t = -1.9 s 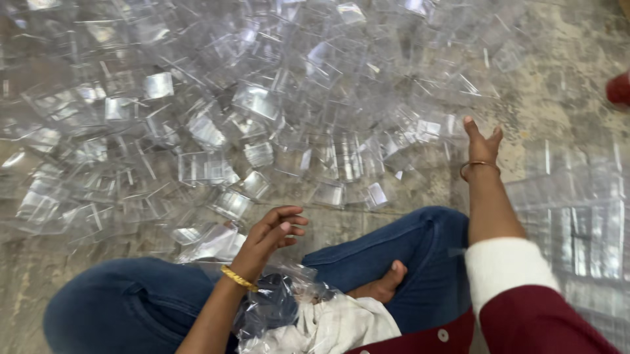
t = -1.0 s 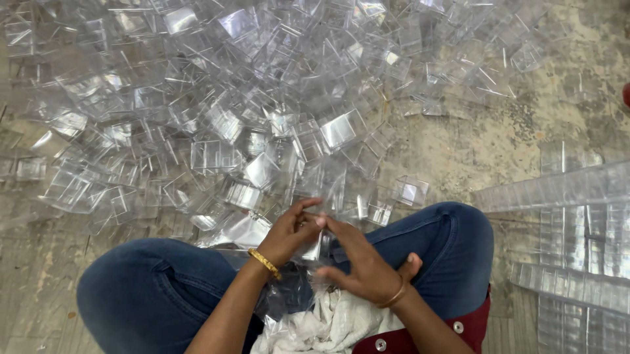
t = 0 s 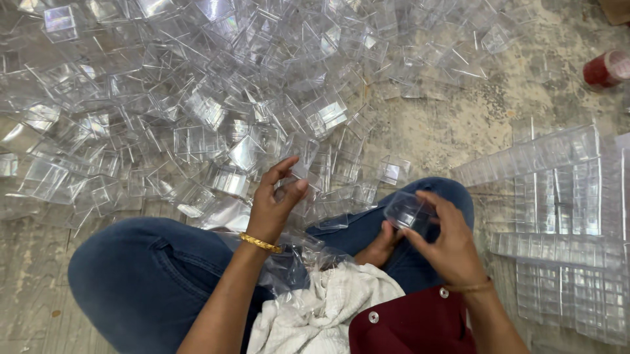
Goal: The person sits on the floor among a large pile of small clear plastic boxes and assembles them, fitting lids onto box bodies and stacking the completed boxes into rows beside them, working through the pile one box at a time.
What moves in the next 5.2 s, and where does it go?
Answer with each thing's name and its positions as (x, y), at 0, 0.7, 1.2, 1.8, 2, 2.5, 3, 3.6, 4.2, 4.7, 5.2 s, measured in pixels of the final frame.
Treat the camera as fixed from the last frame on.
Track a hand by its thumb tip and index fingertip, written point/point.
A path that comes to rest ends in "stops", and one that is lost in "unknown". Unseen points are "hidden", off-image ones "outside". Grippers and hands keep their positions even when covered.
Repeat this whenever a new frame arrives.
long stack of nested clear boxes: (298, 169) (284, 187) (293, 184) (301, 192) (297, 203) (294, 203) (288, 208) (302, 206) (292, 192) (314, 198) (310, 188)
small clear plastic box: (406, 210) (380, 243) (431, 244) stops
small clear plastic box: hidden hidden (362, 177) (348, 185) (329, 224) (429, 238) (390, 248) (453, 248) stops
small clear plastic box: (394, 171) (394, 171) (394, 171) (394, 171) (394, 171) (394, 171) (394, 171) (388, 174) (322, 178) (339, 181) hidden
left hand: (302, 184)/(295, 160) (300, 198)/(285, 172) (301, 198)/(281, 167) (296, 189)/(296, 172) (299, 195)/(286, 163) (286, 192)/(287, 175) (279, 196)/(285, 185) (295, 197)/(299, 185) (304, 205)/(281, 160) (328, 232)/(292, 154) (320, 216)/(293, 156)
right hand: (405, 232)/(421, 192) (382, 265)/(390, 215) (360, 191)/(372, 148) (354, 196)/(367, 170) (328, 235)/(336, 182) (437, 258)/(441, 198) (404, 271)/(404, 218) (393, 188)/(384, 158) (317, 187)/(329, 151) (335, 190)/(344, 162) (319, 196)/(329, 174)

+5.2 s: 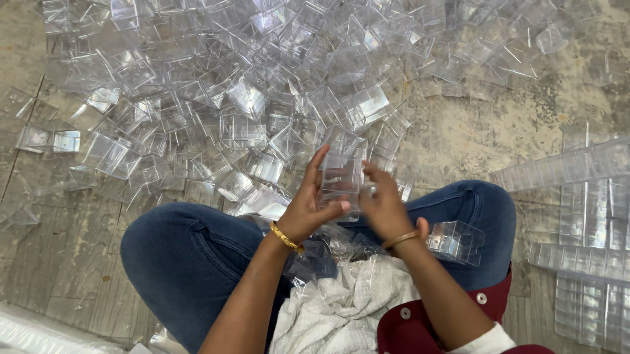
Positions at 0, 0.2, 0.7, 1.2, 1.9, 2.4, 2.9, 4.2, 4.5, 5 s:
long stack of nested clear boxes: (341, 179) (336, 183) (348, 181) (347, 183) (360, 192) (352, 187) (356, 192) (364, 198) (363, 205) (352, 200)
left hand: (348, 205)/(327, 147) (318, 170)/(324, 150) (340, 182)/(333, 155) (325, 168)/(331, 154) (353, 184)/(341, 164) (335, 179)/(349, 161) (348, 179)/(346, 163) (359, 193)/(350, 165) (364, 187)/(356, 173) (352, 175)/(346, 167)
right hand: (348, 187)/(359, 167) (337, 219)/(347, 196) (377, 174)/(389, 152) (378, 149)/(386, 129) (394, 178)/(364, 153) (362, 180)/(364, 149) (368, 160)/(387, 137) (390, 169)/(389, 160) (410, 166)/(406, 160) (410, 203)/(394, 151)

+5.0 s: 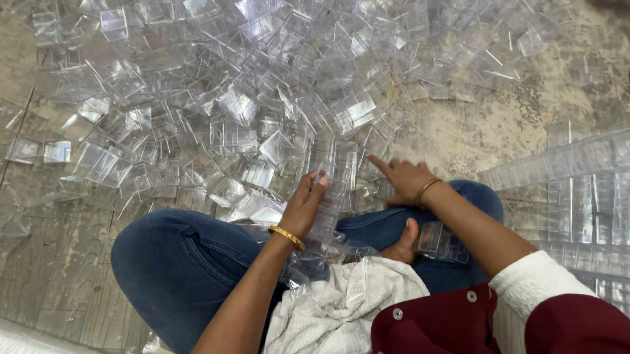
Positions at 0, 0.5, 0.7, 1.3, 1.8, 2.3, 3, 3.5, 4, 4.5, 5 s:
long stack of nested clear boxes: (327, 205) (328, 205) (323, 208) (325, 207) (329, 205) (339, 202) (319, 195) (353, 196) (356, 196) (343, 155) (329, 155)
small clear plastic box: (372, 182) (374, 157) (381, 152) hidden hidden hidden hidden hidden hidden hidden hidden
small clear plastic box: hidden hidden hidden (364, 183) (384, 166) (357, 157) hidden hidden hidden hidden hidden
left hand: (325, 180)/(322, 172) (324, 180)/(318, 169) (321, 178)/(314, 167) (325, 181)/(318, 169) (329, 178)/(317, 169) (341, 184)/(337, 172) (313, 168)/(309, 150) (351, 191)/(344, 167) (343, 193)/(344, 179) (347, 199)/(339, 167) (313, 172)/(325, 155)
right hand: (387, 206)/(370, 156) (360, 171)/(375, 149) (372, 152)/(390, 143) (358, 189)/(362, 168) (368, 178)/(394, 146) (369, 160)/(363, 144) (372, 202)/(375, 169) (399, 157)/(377, 116) (405, 172)/(375, 133) (356, 211)/(369, 174) (349, 226)/(357, 187)

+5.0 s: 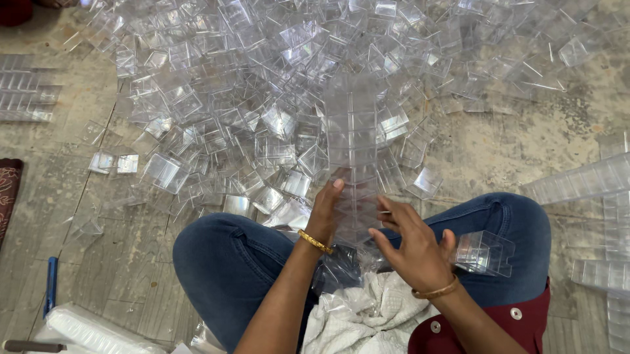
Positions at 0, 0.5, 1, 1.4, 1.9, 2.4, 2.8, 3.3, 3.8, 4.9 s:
long stack of nested clear boxes: (352, 165) (352, 168) (363, 175) (372, 183) (406, 200) (596, 239) (532, 258) (578, 234) (407, 234) (296, 148)
small clear plastic box: hidden hidden hidden hidden hidden (362, 245) (354, 239) (364, 248) hidden (367, 212)
left hand: (336, 180)/(349, 166) (321, 176)/(359, 185) (329, 181)/(360, 201) (337, 184)/(363, 207) (360, 199)/(369, 224) (357, 199)/(374, 219) (351, 198)/(367, 217) (363, 205)/(381, 228) (368, 218)/(378, 239) (288, 170)/(306, 162)
right hand: (371, 234)/(379, 195) (369, 239)/(370, 199) (372, 238)/(368, 211) (380, 235)/(374, 218) (391, 227)/(404, 179) (542, 272)/(548, 230) (509, 287)/(523, 251) (493, 253)/(505, 213) (392, 272)/(391, 215) (363, 229)/(373, 197)

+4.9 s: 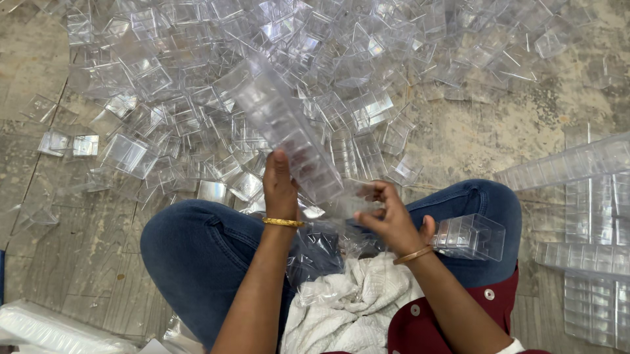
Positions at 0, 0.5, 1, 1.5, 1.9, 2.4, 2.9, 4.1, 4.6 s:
long stack of nested clear boxes: (285, 133) (298, 138) (301, 141) (311, 146) (324, 145) (324, 163) (337, 168) (368, 191) (379, 211)
left hand: (277, 156)/(295, 148) (289, 156)/(306, 151) (286, 158)/(314, 150) (292, 161)/(316, 151) (302, 161)/(311, 143) (292, 161)/(320, 156) (301, 165)/(327, 182) (336, 181)/(339, 210) (356, 188)/(347, 210)
right hand: (352, 216)/(362, 184) (350, 207)/(361, 176) (338, 218)/(356, 187) (328, 217)/(354, 186) (342, 220)/(359, 183) (336, 245)/(345, 206) (346, 237)/(346, 203) (397, 193)/(420, 156) (435, 183)/(433, 147)

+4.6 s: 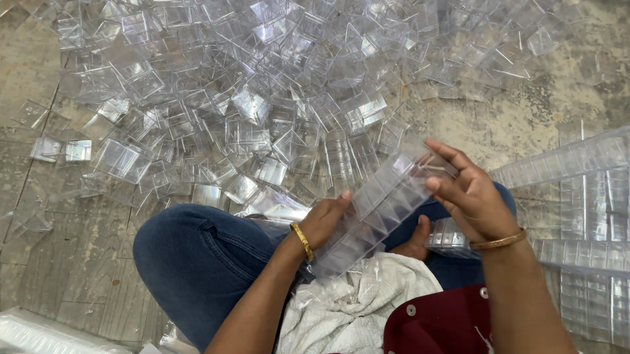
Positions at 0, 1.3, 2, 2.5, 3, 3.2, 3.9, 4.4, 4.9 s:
long stack of nested clear boxes: (374, 211) (371, 229) (356, 232) (359, 228) (355, 219) (354, 216) (345, 213) (350, 219) (362, 208)
small clear plastic box: (425, 169) (465, 204) (541, 266) (530, 238) (393, 175) hidden hidden hidden hidden
small clear plastic box: (400, 168) (400, 168) (400, 168) (400, 168) (403, 167) (404, 167) (407, 166) (423, 162) (396, 160)
left hand: (351, 189)/(342, 211) (416, 204)/(400, 169) (402, 200)/(392, 165) (398, 196)/(393, 161) (385, 189)/(388, 145) (378, 178)/(381, 141) (361, 160)/(370, 143) (369, 167)/(380, 149) (380, 179)/(385, 145)
right hand: (428, 183)/(427, 147) (502, 193)/(450, 176) (568, 279)/(555, 238) (569, 242)/(553, 209) (405, 178)/(400, 160) (396, 180)/(394, 153) (407, 173)/(416, 168) (445, 161)/(443, 142) (413, 173)/(401, 138)

